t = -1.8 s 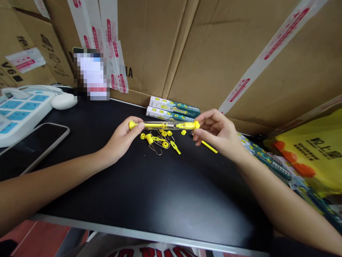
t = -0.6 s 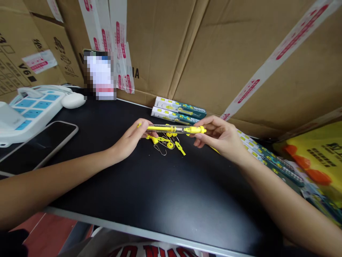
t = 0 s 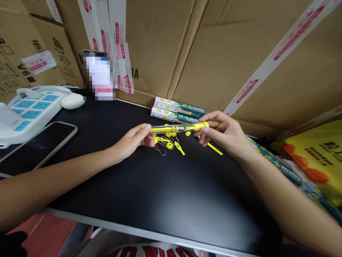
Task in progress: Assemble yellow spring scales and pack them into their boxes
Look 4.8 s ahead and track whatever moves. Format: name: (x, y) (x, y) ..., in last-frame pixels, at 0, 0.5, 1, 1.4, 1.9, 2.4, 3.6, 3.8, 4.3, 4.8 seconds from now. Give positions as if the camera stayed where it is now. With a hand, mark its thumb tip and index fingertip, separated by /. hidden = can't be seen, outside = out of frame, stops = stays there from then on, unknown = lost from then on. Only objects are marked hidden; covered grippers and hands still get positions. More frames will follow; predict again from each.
yellow spring scale with clear tube: (174, 128) (176, 129) (175, 128) (174, 130) (173, 129) (172, 129) (188, 132) (187, 131) (182, 139) (167, 125)
left hand: (153, 125)/(153, 137) (155, 127)/(152, 138) (154, 127)/(154, 133) (155, 128)/(154, 134) (154, 126)/(151, 135) (152, 124)/(152, 135) (164, 147)/(166, 148) (161, 145)/(161, 147) (160, 136)/(159, 143) (148, 125)/(144, 131)
right hand: (200, 129)/(201, 122) (203, 132)/(206, 123) (203, 132)/(205, 122) (205, 123)/(208, 133) (200, 136)/(206, 127) (208, 125)/(204, 122) (203, 124)/(197, 126) (202, 125)/(196, 126) (185, 141)/(184, 135) (191, 136)/(187, 130)

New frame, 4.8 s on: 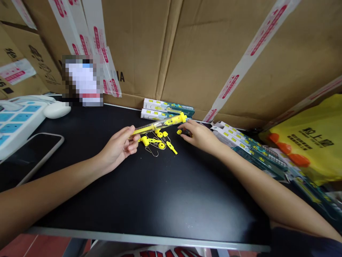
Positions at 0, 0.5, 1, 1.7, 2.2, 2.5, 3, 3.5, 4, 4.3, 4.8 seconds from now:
yellow screw cap nut: (180, 132) (191, 123) (189, 129) (187, 125) (190, 127) (191, 127) (189, 129) stops
right hand: (182, 135)/(178, 130) (191, 124)/(192, 121) (188, 126)/(187, 124) (185, 132)/(188, 126) (188, 129)/(190, 125) (189, 129)/(191, 125) (190, 126)/(189, 124) (189, 133)/(193, 127) (190, 125)/(190, 128) (191, 121)/(193, 139) (188, 125)/(191, 132)

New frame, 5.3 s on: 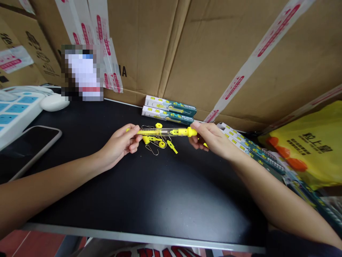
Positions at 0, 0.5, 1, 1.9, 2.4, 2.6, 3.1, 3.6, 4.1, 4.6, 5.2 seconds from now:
yellow spring scale with clear tube: (159, 132) (158, 132) (159, 132) (161, 133) (160, 129) (164, 128) (166, 127) (164, 126) (163, 128) stops
yellow screw cap nut: (194, 132) (193, 130) (192, 133) (197, 129) (195, 129) (198, 126) (200, 125) (199, 123) (198, 126) (198, 127) (195, 130)
left hand: (140, 127)/(138, 134) (140, 127)/(137, 134) (142, 127)/(139, 135) (146, 128)/(142, 141) (140, 123)/(146, 127) (135, 126)/(146, 124) (141, 123)/(143, 135) (141, 123)/(140, 134) (141, 124)/(141, 134) (141, 124)/(140, 134) (141, 124)/(137, 134)
right hand: (192, 122)/(196, 141) (193, 121)/(193, 138) (184, 142)/(183, 127) (190, 138)/(194, 127) (186, 138)/(193, 126) (187, 136)/(194, 123) (189, 135)/(195, 122) (190, 137)/(194, 119) (190, 136)/(193, 124) (189, 136)/(192, 124) (185, 137)/(189, 128)

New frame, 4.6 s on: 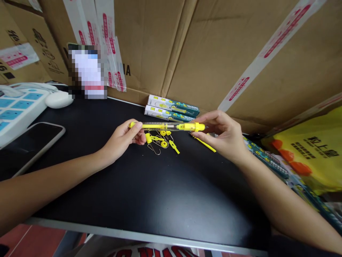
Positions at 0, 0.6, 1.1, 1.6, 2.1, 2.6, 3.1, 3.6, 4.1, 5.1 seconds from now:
yellow screw cap nut: (201, 127) (198, 130) (197, 129) (197, 130) (194, 127) (195, 131) stops
right hand: (192, 136)/(196, 123) (189, 137)/(192, 127) (188, 136)/(192, 126) (188, 135)/(189, 129) (195, 130)/(196, 124) (189, 135)/(193, 128) (188, 138)/(192, 130) (187, 139)/(191, 130) stops

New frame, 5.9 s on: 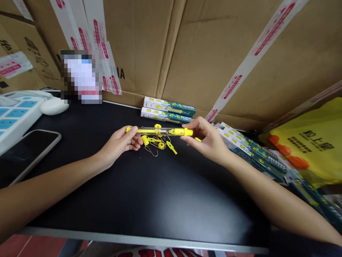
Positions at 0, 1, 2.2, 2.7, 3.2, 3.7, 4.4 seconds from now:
yellow spring scale with clear tube: (159, 131) (158, 132) (159, 133) (166, 132) (156, 136) (160, 135) (150, 118)
yellow screw cap nut: (190, 132) (190, 134) (190, 134) (193, 122) (177, 116) (179, 114) (160, 86)
flat yellow plastic piece: (172, 147) (172, 147) (172, 147) (172, 147) (172, 147) (180, 150) (186, 152)
left hand: (140, 126)/(138, 135) (140, 127)/(136, 138) (141, 126)/(137, 138) (150, 140)/(149, 149) (151, 144)/(153, 145) (153, 146)/(155, 145) (149, 140)/(146, 131)
right hand: (181, 139)/(185, 131) (180, 142)/(184, 132) (181, 141)/(188, 133) (187, 129)/(186, 121) (174, 142)/(168, 140) (175, 143)/(176, 143) (184, 146)/(185, 148)

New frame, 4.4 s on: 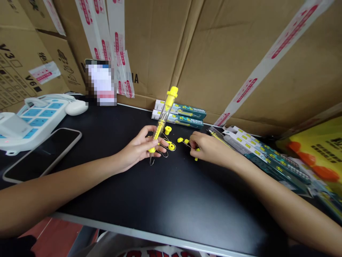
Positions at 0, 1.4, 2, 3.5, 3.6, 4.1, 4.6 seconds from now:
yellow spring scale with clear tube: (163, 120) (166, 147) (178, 141) (165, 158) (164, 160) (162, 169) (158, 174)
yellow screw cap nut: (174, 90) (188, 129) (201, 124) (190, 135) (189, 138) hidden hidden
metal hanging ring: (188, 146) hidden (199, 139) (191, 145) (191, 145) (189, 153) (186, 154)
left hand: (162, 140)/(159, 132) (162, 148)/(171, 153) (186, 139)/(181, 142) (183, 144)/(183, 144) (181, 146)/(182, 146) (183, 153)/(179, 155) (187, 150)/(177, 156)
right hand: (195, 148)/(195, 150) (187, 138)/(191, 143) (200, 134)/(202, 131) (194, 142)/(195, 143) (193, 143)/(194, 145) (189, 148)/(186, 148) (190, 153)/(184, 156)

